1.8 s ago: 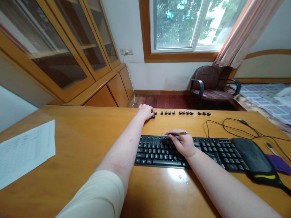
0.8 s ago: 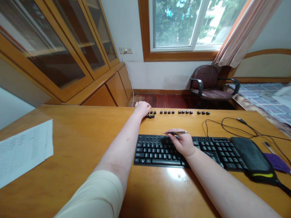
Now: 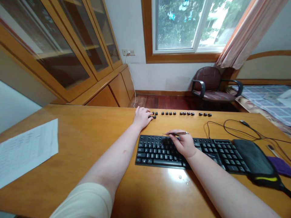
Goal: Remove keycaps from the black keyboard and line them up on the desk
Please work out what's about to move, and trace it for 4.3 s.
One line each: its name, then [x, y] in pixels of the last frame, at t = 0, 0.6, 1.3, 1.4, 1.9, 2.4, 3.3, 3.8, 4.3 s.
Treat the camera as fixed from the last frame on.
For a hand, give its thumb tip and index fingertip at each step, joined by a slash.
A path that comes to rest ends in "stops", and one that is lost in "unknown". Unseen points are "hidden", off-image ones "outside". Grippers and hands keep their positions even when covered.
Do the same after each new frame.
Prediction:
keycap puller: [178, 134] [178, 133] [178, 133] [177, 130] [175, 130] [172, 134] [167, 135] [166, 136] [172, 133]
left hand: [153, 118]/[153, 115] [153, 118]/[153, 116] [150, 112]/[150, 111] [150, 110]/[150, 109] [168, 146]/[168, 141] [169, 145]/[168, 141] [168, 142]/[164, 142] [167, 142]/[164, 141] [166, 139]/[167, 136]
right hand: [171, 135]/[167, 134] [171, 135]/[166, 134] [171, 135]/[167, 133] [172, 131]/[169, 131] [172, 135]/[171, 136] [170, 137]/[169, 139] [166, 137]/[168, 140] [166, 139]/[167, 140] [169, 135]/[168, 136]

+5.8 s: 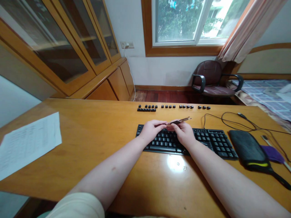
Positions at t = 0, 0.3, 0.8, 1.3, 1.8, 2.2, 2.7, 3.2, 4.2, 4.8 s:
keycap puller: [176, 122] [177, 126] [177, 123] [180, 122] [173, 128] [174, 126] [173, 127] [179, 123] stops
black keycap: hidden hidden hidden [162, 128] [166, 127] [167, 126] [166, 125] [163, 103] [157, 109] [157, 110]
left hand: [166, 126]/[167, 123] [166, 126]/[166, 124] [169, 141]/[171, 132] [165, 128]/[166, 124] [165, 127]/[166, 123] [167, 128]/[168, 123] [167, 129]/[169, 123] [162, 106]/[164, 105] [157, 110]/[157, 109] [157, 111]/[157, 109]
right hand: [171, 124]/[167, 125] [172, 128]/[168, 127] [171, 124]/[168, 124] [177, 123]/[174, 123] [167, 130]/[167, 126] [168, 128]/[168, 126] [169, 129]/[169, 126] [174, 124]/[173, 121] stops

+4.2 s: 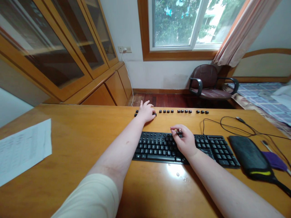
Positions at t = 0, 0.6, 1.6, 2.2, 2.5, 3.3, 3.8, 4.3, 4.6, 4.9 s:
keycap puller: [178, 131] [179, 131] [179, 131] [175, 127] [175, 127] [169, 137] [174, 129] [179, 129] [179, 131] [178, 132]
left hand: [155, 115]/[155, 114] [156, 116]/[155, 115] [156, 116]/[155, 115] [161, 111]/[161, 105] [169, 142]/[168, 136] [168, 141]/[167, 140] [170, 141]/[168, 138] [167, 134]/[167, 129] stops
right hand: [173, 131]/[171, 130] [173, 131]/[171, 130] [173, 131]/[171, 130] [176, 129]/[171, 131] [174, 130]/[173, 129] [167, 141]/[166, 141] [170, 133]/[169, 135] [175, 131]/[172, 131] [175, 133]/[171, 133] [174, 133]/[169, 135]

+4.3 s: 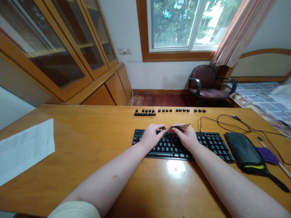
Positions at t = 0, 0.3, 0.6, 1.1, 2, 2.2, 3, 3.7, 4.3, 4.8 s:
black keycap: [163, 128] [163, 130] [163, 130] [162, 128] [159, 110] [158, 112] stops
left hand: [165, 131]/[166, 127] [166, 131]/[167, 127] [166, 132]/[168, 128] [165, 129]/[166, 126] [158, 110]/[160, 107] [158, 113]/[160, 111] [157, 114]/[160, 110] [158, 114]/[160, 110] [152, 109]/[155, 106] [151, 111]/[155, 110]

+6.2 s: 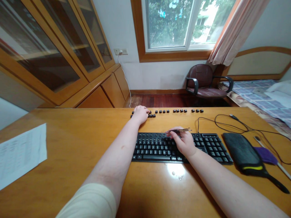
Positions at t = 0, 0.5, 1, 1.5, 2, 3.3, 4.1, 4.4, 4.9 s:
keycap puller: [176, 131] [176, 131] [176, 130] [176, 131] [176, 131] [174, 129] [168, 135] [170, 133] [174, 129]
left hand: [147, 113]/[150, 112] [146, 113]/[150, 112] [147, 114]/[152, 113] [147, 115]/[152, 113] [148, 115]/[152, 113] [167, 141]/[165, 136] [167, 140]/[166, 140] [169, 140]/[168, 138] [168, 138]/[168, 133]
right hand: [171, 133]/[168, 132] [171, 132]/[168, 132] [171, 132]/[169, 132] [171, 133]/[169, 133] [171, 133]/[169, 132] [172, 131]/[171, 134] [167, 139]/[168, 140] [167, 136]/[168, 136] [170, 132]/[169, 132]

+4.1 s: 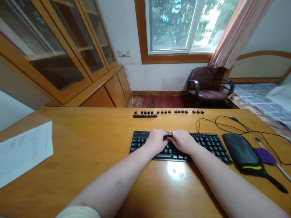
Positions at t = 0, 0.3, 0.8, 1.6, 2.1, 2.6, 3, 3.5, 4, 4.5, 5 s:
keycap puller: [170, 134] [172, 132] [175, 129] [176, 130] [178, 133] [176, 137] [176, 134] [178, 129] stops
black keycap: hidden hidden hidden [165, 131] [166, 129] [166, 129] [166, 133] [158, 109] [160, 112] [159, 115] [159, 116]
left hand: [169, 139]/[167, 139] [170, 139]/[169, 138] [169, 137]/[170, 132] [167, 133]/[168, 130] [168, 130]/[168, 127] [167, 130]/[166, 127] [166, 130]/[166, 127] [161, 111]/[161, 105] [161, 113]/[161, 111] [161, 117]/[160, 114] [160, 117]/[159, 114]
right hand: [168, 138]/[170, 139] [169, 135]/[170, 136] [172, 131]/[171, 131] [172, 132]/[167, 131] [174, 134]/[170, 131] [173, 137]/[167, 134] [170, 135]/[167, 134] [174, 130]/[172, 129] stops

